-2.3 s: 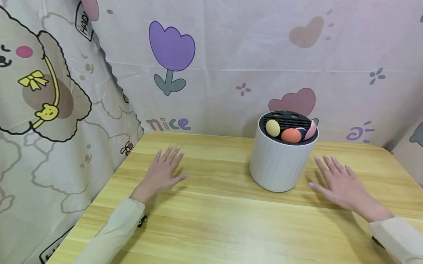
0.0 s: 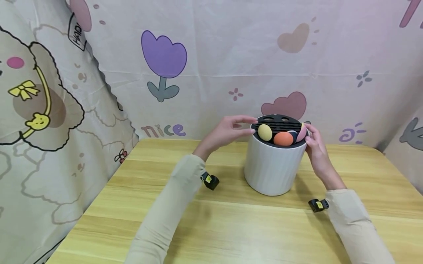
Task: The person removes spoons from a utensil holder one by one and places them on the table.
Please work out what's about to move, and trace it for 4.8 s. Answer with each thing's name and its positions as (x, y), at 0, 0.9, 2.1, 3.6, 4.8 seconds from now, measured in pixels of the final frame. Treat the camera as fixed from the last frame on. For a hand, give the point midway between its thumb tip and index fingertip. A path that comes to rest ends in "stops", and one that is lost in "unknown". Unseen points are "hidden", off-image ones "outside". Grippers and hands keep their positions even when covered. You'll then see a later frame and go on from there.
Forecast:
yellow spoon: (265, 133) (269, 131) (260, 115) (220, 147) (212, 174)
left hand: (253, 126) (263, 131) (255, 111) (213, 136) (208, 160)

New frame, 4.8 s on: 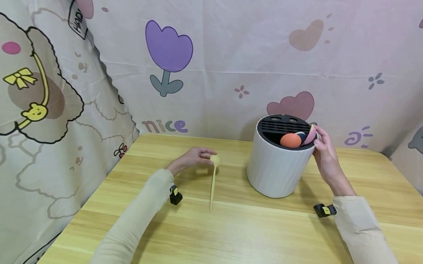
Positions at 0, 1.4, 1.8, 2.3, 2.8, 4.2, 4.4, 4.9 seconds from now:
yellow spoon: (214, 173) (213, 180) (213, 179) (214, 178) (220, 175) (226, 200) stops
left hand: (210, 159) (208, 167) (208, 166) (209, 165) (215, 163) (214, 153) (217, 145) (249, 138)

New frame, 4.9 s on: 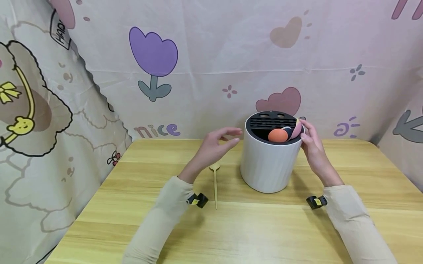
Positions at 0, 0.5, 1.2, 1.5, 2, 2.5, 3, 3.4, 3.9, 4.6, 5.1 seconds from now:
orange spoon: (278, 136) (278, 136) (278, 136) (276, 132) (275, 128) (273, 124) (269, 120) (262, 114) (250, 97) (215, 80) (210, 124)
left hand: (237, 137) (260, 128) (273, 138) (271, 134) (271, 128) (269, 122) (264, 117) (258, 109) (245, 92) (206, 66) (202, 112)

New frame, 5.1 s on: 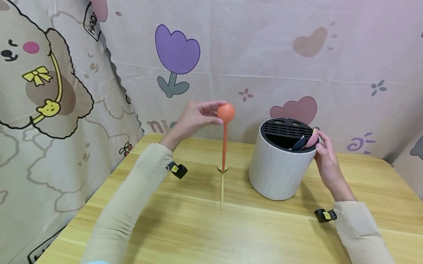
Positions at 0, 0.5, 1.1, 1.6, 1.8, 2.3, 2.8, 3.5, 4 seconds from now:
orange spoon: (226, 125) (210, 158) (210, 167) (210, 174) (210, 174) (210, 175) (214, 176) (214, 177) (214, 165)
left hand: (220, 112) (206, 146) (206, 156) (207, 163) stops

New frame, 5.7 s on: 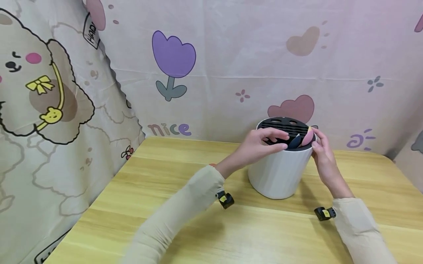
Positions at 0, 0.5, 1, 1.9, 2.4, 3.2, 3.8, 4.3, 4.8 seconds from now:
dark blue spoon: (295, 142) (295, 142) (297, 140) (294, 139) (291, 134) (271, 121) (267, 119) (255, 105) (235, 101)
left hand: (286, 142) (296, 138) (294, 143) (289, 137) (286, 130) (268, 114) (263, 112) (246, 94) (223, 84)

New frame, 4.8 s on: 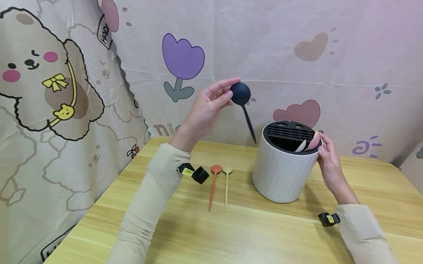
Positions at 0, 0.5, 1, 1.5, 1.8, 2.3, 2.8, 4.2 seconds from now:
dark blue spoon: (243, 103) (215, 130) (199, 149) (199, 155) (195, 159) (195, 166) (198, 173) (204, 178)
left hand: (232, 86) (209, 113) (194, 135) (196, 141) (194, 145) (195, 154) (198, 161) (201, 167)

